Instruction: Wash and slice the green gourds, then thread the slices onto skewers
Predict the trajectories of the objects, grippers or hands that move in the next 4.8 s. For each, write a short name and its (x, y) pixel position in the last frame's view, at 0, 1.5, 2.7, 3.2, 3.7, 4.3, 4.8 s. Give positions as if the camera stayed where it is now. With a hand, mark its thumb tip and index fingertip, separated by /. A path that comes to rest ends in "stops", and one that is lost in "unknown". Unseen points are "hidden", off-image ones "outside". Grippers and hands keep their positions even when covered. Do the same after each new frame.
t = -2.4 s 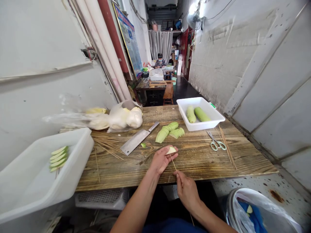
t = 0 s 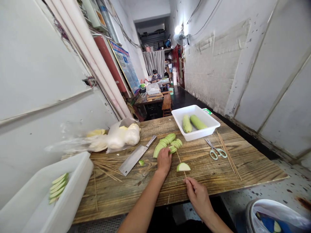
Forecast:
bamboo skewer: (184, 172) (178, 180) (180, 180) (180, 180) (181, 177) (182, 177) (191, 171)
half-moon gourd slice: (183, 168) (177, 176) (178, 176) (179, 174) (179, 170) (180, 168) (189, 164)
half-moon gourd slice: hidden (164, 154) (165, 153) (169, 155) (175, 159) (177, 160) (186, 157)
left hand: (170, 154)/(172, 152) (162, 152)/(162, 149) (163, 151)/(163, 148) (167, 152)/(168, 150) (172, 156)/(173, 155) (176, 157)/(177, 155) (173, 157)/(176, 150)
right hand: (187, 181)/(182, 181) (184, 190)/(177, 184) (185, 190)/(178, 184) (184, 188)/(178, 184) (184, 184)/(178, 181) (184, 181)/(178, 178) (193, 177)/(188, 172)

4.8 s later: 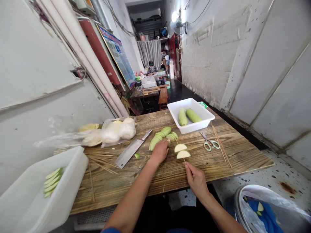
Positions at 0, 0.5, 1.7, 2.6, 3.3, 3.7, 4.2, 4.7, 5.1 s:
bamboo skewer: (185, 161) (184, 161) (174, 174) (173, 173) (173, 172) (174, 171) (175, 171) (175, 169) (175, 166)
half-moon gourd slice: (183, 155) (182, 155) (172, 168) (171, 168) (171, 166) (172, 165) (173, 164) (173, 163) (173, 161)
half-moon gourd slice: (180, 148) (180, 148) (167, 161) (167, 161) (167, 159) (168, 158) (169, 157) (169, 156) (169, 154)
half-moon gourd slice: hidden hidden (159, 148) (159, 148) (161, 149) (162, 148) (164, 149) (164, 149) (166, 146)
right hand: (187, 167)/(182, 163) (186, 167)/(181, 163) (177, 180)/(172, 176) (177, 180)/(170, 176) (176, 179)/(171, 174) (177, 178)/(172, 173) (177, 178)/(172, 172) (178, 176)/(173, 172) (177, 173)/(172, 169)

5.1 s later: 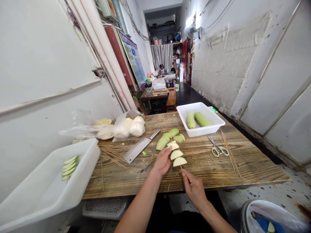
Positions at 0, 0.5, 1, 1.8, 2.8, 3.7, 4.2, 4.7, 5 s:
bamboo skewer: (181, 168) (178, 164) (176, 162) (176, 163) (175, 165) (174, 167) (191, 163) (196, 165) (187, 168)
half-moon gourd slice: (180, 162) (176, 158) (175, 156) (176, 156) (174, 160) (173, 162) (191, 158) (195, 160) (186, 164)
half-moon gourd slice: (176, 155) (174, 151) (171, 149) (172, 149) (171, 150) (169, 155) (188, 151) (192, 153) (182, 157)
half-moon gourd slice: (173, 147) (169, 144) (169, 141) (169, 142) (168, 143) (165, 145) (185, 144) (189, 145) (178, 150)
left hand: (172, 146)/(176, 146) (170, 146)/(175, 147) (171, 148)/(177, 151) (175, 151)/(178, 152) (170, 145)/(172, 146) (164, 141)/(166, 142) (171, 143)/(169, 139) unknown
right hand: (183, 175)/(178, 170) (178, 172)/(178, 167) (175, 170)/(178, 164) (177, 167)/(173, 164) (176, 169)/(172, 168) (176, 170)/(171, 170) (192, 168)/(188, 164) (197, 169)/(192, 165) (189, 173)/(183, 169)

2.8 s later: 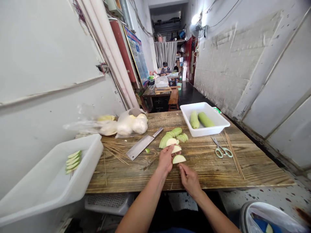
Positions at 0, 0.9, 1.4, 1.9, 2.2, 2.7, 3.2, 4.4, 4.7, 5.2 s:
bamboo skewer: (180, 164) (179, 166) (196, 163) (201, 165) (192, 168) (187, 170) (187, 170) (187, 171) (187, 170) (186, 164)
half-moon gourd slice: (179, 159) (178, 161) (196, 158) (200, 160) (191, 164) (185, 165) (185, 166) (186, 166) (186, 166) (185, 160)
half-moon gourd slice: (176, 149) (174, 154) (193, 151) (197, 153) (187, 156) (181, 158) (181, 158) (182, 159) (183, 158) (182, 153)
half-moon gourd slice: (173, 142) (170, 143) (190, 144) (194, 145) (183, 149) (177, 151) (177, 152) (178, 152) (179, 151) (179, 146)
left hand: (175, 144)/(177, 145) (169, 140)/(171, 140) (176, 142)/(174, 138) unknown
right hand: (181, 168)/(176, 167) (180, 169)/(175, 169) (197, 168)/(192, 163) (202, 169)/(197, 165) (194, 173)/(188, 169) (188, 175)/(183, 171) (189, 175)/(183, 172) (189, 176)/(183, 175) (189, 175)/(184, 176) (188, 170)/(184, 165)

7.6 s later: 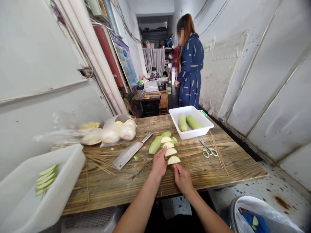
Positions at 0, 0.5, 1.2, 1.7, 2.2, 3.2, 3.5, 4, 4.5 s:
half-moon gourd slice: (171, 152) (170, 153) (169, 155) (167, 156) (167, 156) (166, 158) (166, 158) (167, 154) (166, 154)
half-moon gourd slice: (168, 146) (165, 147) (166, 147) (165, 149) (164, 150) (162, 152) (162, 152) (164, 148) (162, 147)
half-moon gourd slice: (166, 140) (163, 141) (162, 141) (160, 142) (160, 143) (160, 145) (160, 146) (161, 141) (159, 140)
left hand: (168, 147)/(170, 147) (170, 147)/(171, 149) (166, 145)/(168, 147) (164, 143)/(166, 146) (156, 141)/(162, 142) (160, 141)/(162, 142) (160, 141)/(162, 142) (164, 149)/(167, 147) (162, 148)/(164, 145)
right hand: (175, 167)/(172, 171) (173, 168)/(170, 170) (173, 168)/(170, 171) (172, 170)/(170, 174) (172, 169)/(170, 173) (172, 170)/(169, 175) (171, 170)/(169, 175) (172, 168)/(170, 169) (170, 171)/(170, 175)

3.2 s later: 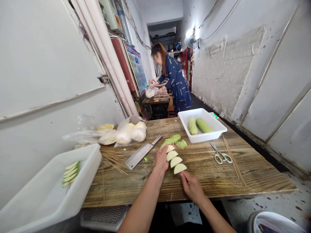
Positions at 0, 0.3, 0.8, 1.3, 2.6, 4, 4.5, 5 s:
bamboo skewer: (181, 172) (181, 172) (182, 169) (181, 170) (166, 168) (59, 188) (32, 194) hidden
half-moon gourd slice: (180, 168) (180, 168) (181, 165) (179, 164) (166, 160) (66, 177) stops
half-moon gourd slice: (176, 161) (176, 161) (178, 157) (176, 157) (161, 154) (69, 172) stops
half-moon gourd slice: (172, 155) (172, 155) (174, 151) (172, 149) (157, 148) (70, 168) stops
half-moon gourd slice: (170, 148) (171, 149) (172, 144) (169, 143) (153, 142) (70, 164) stops
left hand: (170, 144)/(172, 145) (170, 144)/(172, 145) (175, 153)/(177, 150) (172, 151)/(174, 148) (154, 151)/(156, 146) unknown
right hand: (182, 175)/(179, 179) (182, 175)/(179, 179) (182, 172)/(180, 173) (180, 175)/(180, 179) (173, 181)/(171, 181) (46, 187)/(54, 186) (109, 183)/(110, 182) (241, 173)/(243, 172)

